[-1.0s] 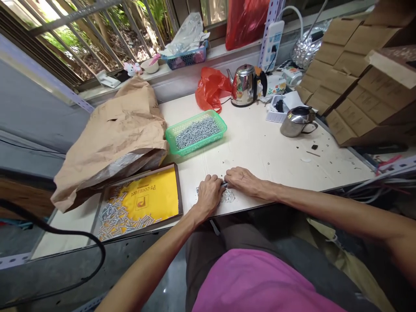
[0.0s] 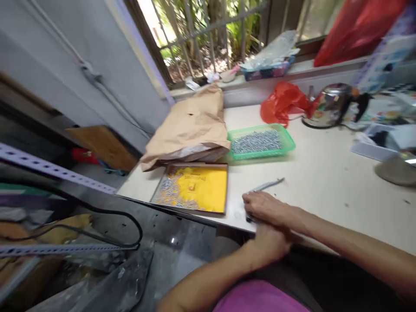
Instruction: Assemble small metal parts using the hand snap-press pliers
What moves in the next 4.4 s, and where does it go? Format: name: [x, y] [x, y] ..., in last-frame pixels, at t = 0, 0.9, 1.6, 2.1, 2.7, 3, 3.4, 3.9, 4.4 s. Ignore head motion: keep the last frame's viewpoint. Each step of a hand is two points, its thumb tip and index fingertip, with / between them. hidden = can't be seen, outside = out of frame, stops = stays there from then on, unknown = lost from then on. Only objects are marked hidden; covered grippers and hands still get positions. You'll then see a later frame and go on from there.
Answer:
silver snap-press pliers: [259, 196] [261, 208] [258, 208] [261, 210] [259, 199] stops
left hand: [298, 235]/[293, 215] [176, 189]/[175, 191] [173, 189]/[177, 188] [164, 171]/[166, 174] [250, 204]/[247, 206] [253, 205]/[247, 210] [253, 209]/[247, 212] [256, 212]/[249, 215] [256, 213]/[250, 216]
right hand: [250, 208]/[250, 214] [259, 152]/[257, 144] [264, 219]/[255, 214] [271, 226]/[261, 212] [276, 206]/[269, 207] [276, 206]/[271, 208] [277, 205]/[272, 207] [275, 213]/[267, 180] [275, 212]/[267, 184]

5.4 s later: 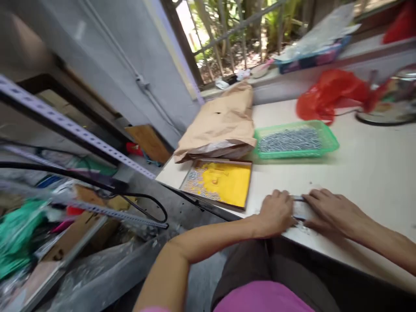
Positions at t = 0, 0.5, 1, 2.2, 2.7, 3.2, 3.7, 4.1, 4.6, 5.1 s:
silver snap-press pliers: [298, 208] [301, 211] [296, 206] [282, 199] [287, 203] [286, 206] [286, 206] [286, 207] [284, 200] [288, 199]
left hand: [296, 221]/[289, 205] [300, 213]/[295, 209] [303, 213]/[293, 201] [269, 199]/[267, 207] [246, 145]/[246, 146] [199, 182]/[199, 183] [198, 182]/[199, 184] [198, 181]/[198, 184] [200, 178]/[198, 179] [280, 199]/[272, 201]
right hand: [304, 214]/[301, 202] [300, 214]/[307, 214] [302, 213]/[295, 203] [307, 206]/[299, 206] [309, 211]/[302, 206] [310, 218]/[304, 209] [309, 218]/[303, 208] [309, 219]/[304, 209] [309, 209]/[302, 204] [310, 207]/[303, 204]

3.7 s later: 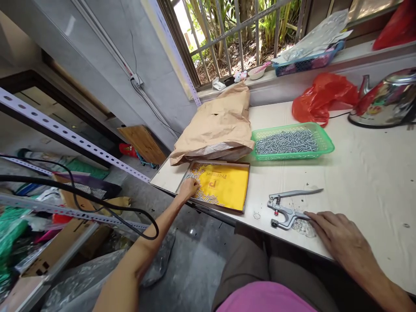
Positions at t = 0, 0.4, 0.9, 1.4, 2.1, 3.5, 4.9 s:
silver snap-press pliers: [289, 211] [290, 212] [287, 205] [291, 204] [292, 204] [295, 210] [299, 197]
left hand: [198, 186]/[199, 187] [197, 185]/[197, 188] [200, 181]/[198, 182] [284, 205]/[275, 206] [285, 213]/[275, 214] [293, 222]/[276, 222] [299, 206]/[300, 192]
right hand: [314, 225]/[307, 213] [313, 225]/[308, 214] [314, 215]/[306, 210] [315, 212]/[307, 209] [313, 214]/[309, 214] [309, 215]/[316, 205] [304, 203]/[306, 195]

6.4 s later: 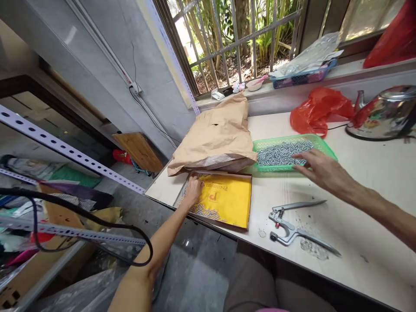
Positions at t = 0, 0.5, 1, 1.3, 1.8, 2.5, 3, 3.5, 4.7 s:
silver snap-press pliers: [292, 227] [295, 220] [306, 221] [307, 221] [306, 220] [305, 219] [316, 216] [321, 220] [298, 232]
left hand: [202, 184]/[202, 186] [213, 180]/[212, 180] [296, 227]/[287, 229] [300, 230]/[291, 234] [300, 233]/[289, 235] [299, 231]/[290, 236] [315, 230]/[312, 210] [318, 223]/[313, 220] [225, 200]/[227, 200]
right hand: [293, 166]/[292, 158] [315, 232]/[318, 239] [331, 228]/[331, 235] [332, 230]/[331, 234] [331, 230]/[327, 234] [326, 230]/[316, 204] [325, 230]/[322, 213] [327, 223]/[328, 222] [283, 232]/[279, 237]

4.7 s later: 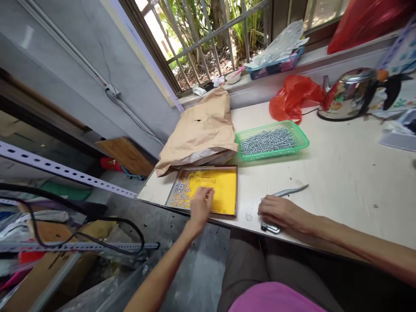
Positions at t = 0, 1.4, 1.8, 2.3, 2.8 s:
silver snap-press pliers: [276, 212] [277, 207] [277, 207] [283, 209] [282, 206]
left hand: [212, 193]/[214, 193] [220, 195]/[215, 195] [220, 202]/[216, 198] [270, 212]/[265, 216] [270, 216]/[266, 219]
right hand: [264, 214]/[262, 219] [217, 189]/[216, 194] [231, 187]/[226, 182] [304, 221]/[298, 218] [303, 215]/[301, 218]

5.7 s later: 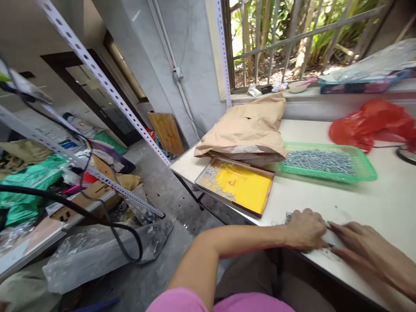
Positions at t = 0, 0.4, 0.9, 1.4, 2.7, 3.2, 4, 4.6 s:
silver snap-press pliers: [328, 234] [307, 217] [307, 216] [310, 217] [317, 228] [315, 228] [314, 225] [311, 213]
left hand: [331, 245]/[319, 229] [343, 261]/[345, 243] [293, 214]/[296, 213] [288, 222]/[294, 223] [226, 175]/[226, 177] [226, 189]/[226, 189] [228, 188]/[229, 191] [307, 214]/[296, 214]
right hand: [333, 245]/[325, 227] [339, 214]/[336, 216] [337, 212]/[330, 209] [326, 229]/[321, 228] [332, 245]/[326, 236] [330, 244]/[326, 237] [331, 240]/[327, 233] [331, 225]/[324, 223]

